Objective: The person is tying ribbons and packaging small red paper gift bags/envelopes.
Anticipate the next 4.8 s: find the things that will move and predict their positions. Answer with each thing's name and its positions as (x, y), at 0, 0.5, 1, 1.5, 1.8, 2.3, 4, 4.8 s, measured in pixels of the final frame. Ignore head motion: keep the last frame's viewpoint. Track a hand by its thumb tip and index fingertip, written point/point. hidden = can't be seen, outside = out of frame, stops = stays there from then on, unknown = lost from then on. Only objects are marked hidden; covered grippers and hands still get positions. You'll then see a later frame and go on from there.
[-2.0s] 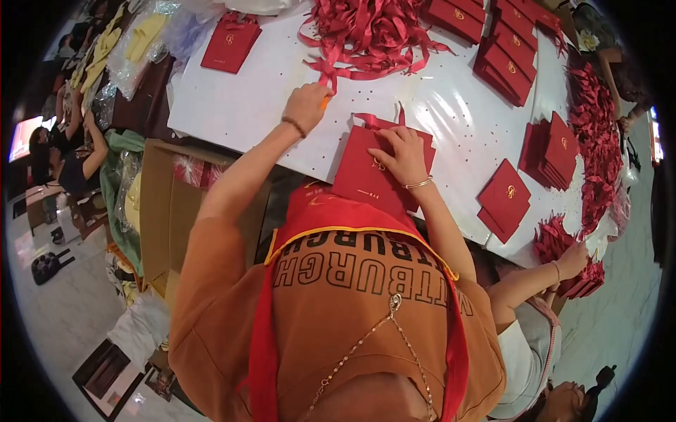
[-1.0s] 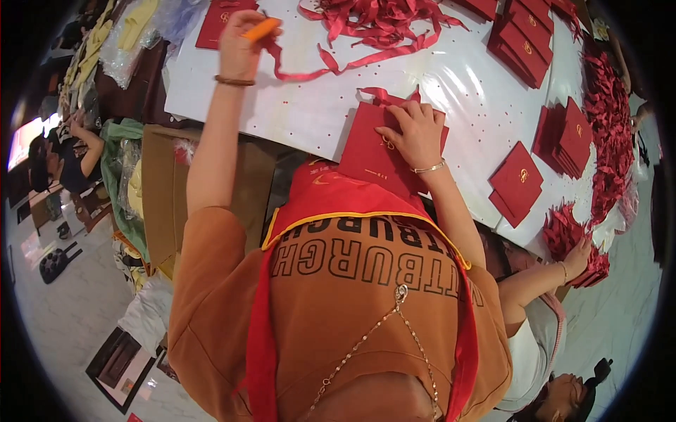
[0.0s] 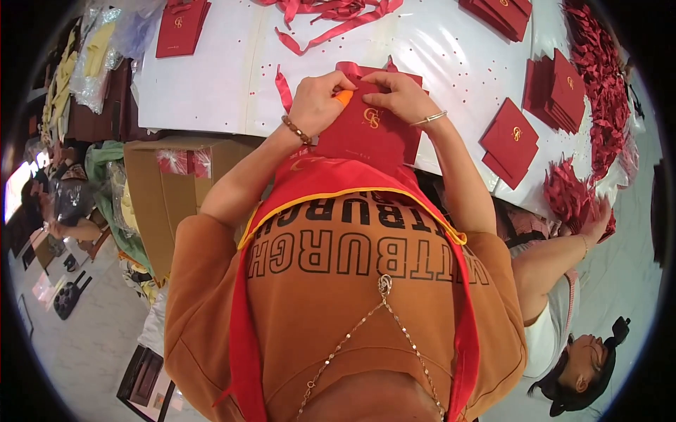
red paper gift bag with gold logo: (367, 122) (367, 123) (366, 123) (363, 123) (360, 125) (357, 125) (355, 122) (354, 133)
red satin ribbon: (285, 95) (287, 95) (287, 94) (295, 107) (306, 114) (306, 119) (349, 76) (309, 97)
left hand: (347, 94)/(349, 88) (348, 92)/(351, 87) (349, 91)/(351, 86) (350, 84)/(354, 79) (343, 81)/(342, 84) (341, 85)/(339, 85) (350, 93)/(347, 88) (364, 107)/(364, 102)
right hand: (368, 101)/(364, 86) (368, 101)/(363, 86) (366, 100)/(361, 84) (361, 98)/(358, 81) (357, 103)/(362, 90) (353, 97)/(356, 86) (386, 111)/(392, 97) (381, 112)/(383, 94)

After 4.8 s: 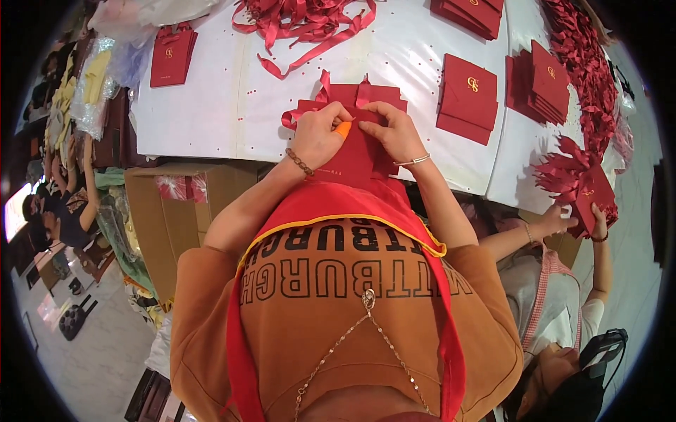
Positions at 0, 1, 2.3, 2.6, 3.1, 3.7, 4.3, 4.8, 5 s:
red paper gift bag with gold logo: (338, 150) (340, 150) (342, 150) (336, 151) (334, 154) (328, 149) (327, 141) (322, 146) (322, 144)
red satin ribbon: (293, 118) (295, 117) (294, 118) (294, 114) (291, 119) (312, 129) (330, 118) (322, 140) (323, 139)
left hand: (345, 124)/(345, 119) (350, 120)/(350, 117) (351, 120)/(356, 108) (350, 117)/(352, 109) (349, 121)/(347, 98) (347, 110)/(342, 114) (313, 125)/(316, 116) (309, 92)/(312, 87) (322, 84)/(324, 71)

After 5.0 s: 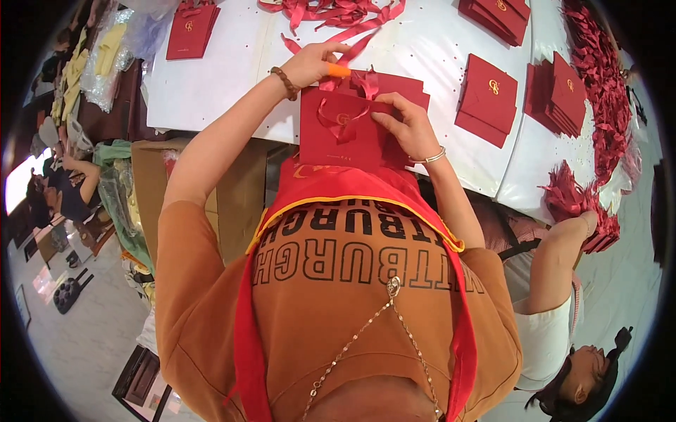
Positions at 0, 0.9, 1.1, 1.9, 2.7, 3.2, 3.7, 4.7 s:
red paper gift bag with gold logo: (340, 129) (343, 130) (334, 132) (329, 89) (204, 33) (194, 23) (199, 34) (198, 33)
red satin ribbon: (341, 123) (339, 125) (345, 60) (342, 49) (206, 10) stops
left hand: (345, 69)/(348, 56) (364, 73)/(352, 81) (356, 34)/(351, 38) (312, 73)/(305, 52) (197, 24)/(189, 19) (184, 12)/(181, 8) (187, 26)/(183, 18) (198, 19)/(187, 17)
right hand: (376, 116)/(376, 101) (372, 114)/(376, 94) (356, 124)/(365, 86) (367, 56)/(375, 48) (420, 116)/(440, 111) (412, 117)/(435, 107) (408, 116)/(433, 105) unknown

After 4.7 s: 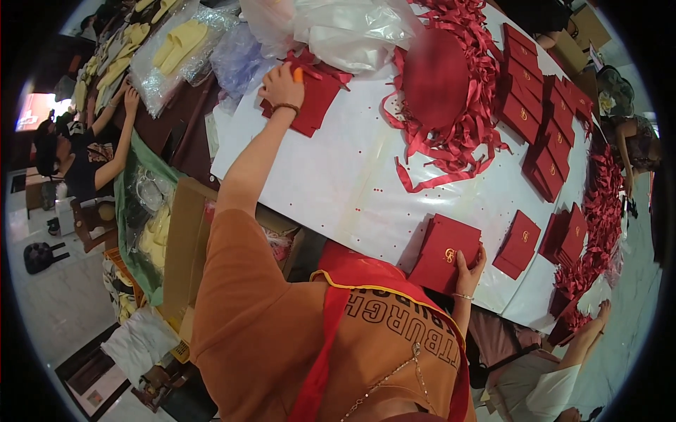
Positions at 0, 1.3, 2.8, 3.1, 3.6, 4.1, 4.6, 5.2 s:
red satin ribbon: (438, 180) (438, 179) (396, 239) (397, 239) (396, 237) (400, 237) (404, 236) (396, 234)
left hand: (301, 77)/(288, 67) (387, 159)/(381, 149) (436, 233)/(438, 228) (437, 235)/(439, 230) (436, 231)/(437, 227) (437, 232)/(438, 228) (435, 235)/(438, 232) (441, 238)/(442, 233)

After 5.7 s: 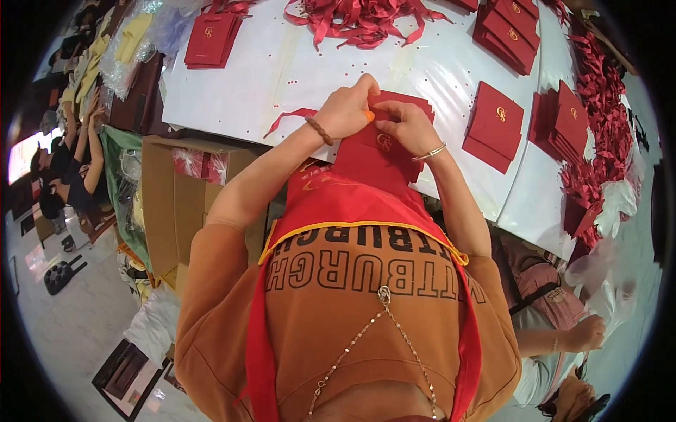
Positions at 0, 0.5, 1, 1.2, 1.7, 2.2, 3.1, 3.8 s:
red satin ribbon: (302, 112) (350, 123) (329, 126) (327, 124) (322, 124) (315, 96) (336, 103) (328, 125)
left hand: (370, 112)/(373, 96) (365, 110)/(359, 100) (368, 110)/(367, 116) (377, 83)/(375, 89) (298, 139)/(312, 114) (250, 90)/(265, 71) (327, 69)/(340, 56) (384, 125)/(386, 122)
right hand: (380, 124)/(375, 107) (379, 126)/(384, 113) (377, 130)/(377, 115) (376, 129)/(374, 115) (382, 122)/(388, 107) (382, 123)/(389, 109) (400, 135)/(409, 123) (398, 134)/(404, 125)

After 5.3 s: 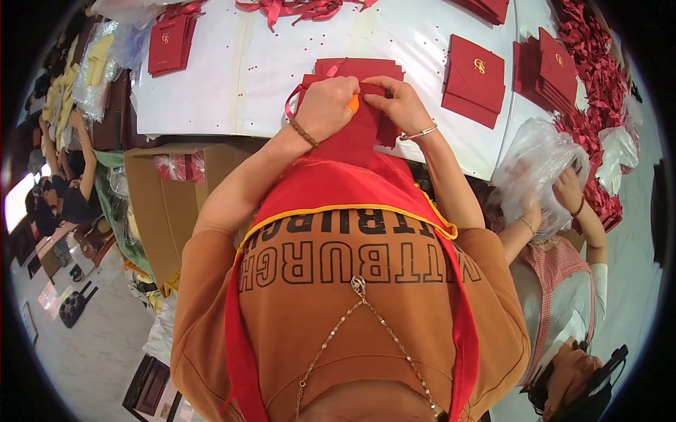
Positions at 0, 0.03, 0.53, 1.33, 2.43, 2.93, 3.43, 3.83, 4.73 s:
red paper gift bag with gold logo: (342, 127) (342, 127) (338, 126) (323, 124) (317, 120) (313, 123) (320, 90) (366, 107) (362, 112)
red satin ribbon: (292, 101) (291, 101) (295, 96) (317, 126) (302, 123) (319, 38) (357, 25) (356, 49) (355, 46)
left hand: (355, 94)/(354, 89) (355, 94)/(355, 89) (353, 92)/(352, 90) (341, 79)/(334, 78) (346, 57)/(336, 73) (317, 12)/(317, 25) (333, 71)/(342, 63) (319, 52)/(317, 50) (162, 58)/(169, 32)
right hand: (366, 99)/(364, 85) (366, 99)/(364, 85) (365, 99)/(364, 83) (354, 104)/(356, 90) (350, 100)/(352, 87) (336, 108)/(337, 81) (367, 81)/(369, 56) (391, 94)/(400, 76) (358, 89)/(360, 75)

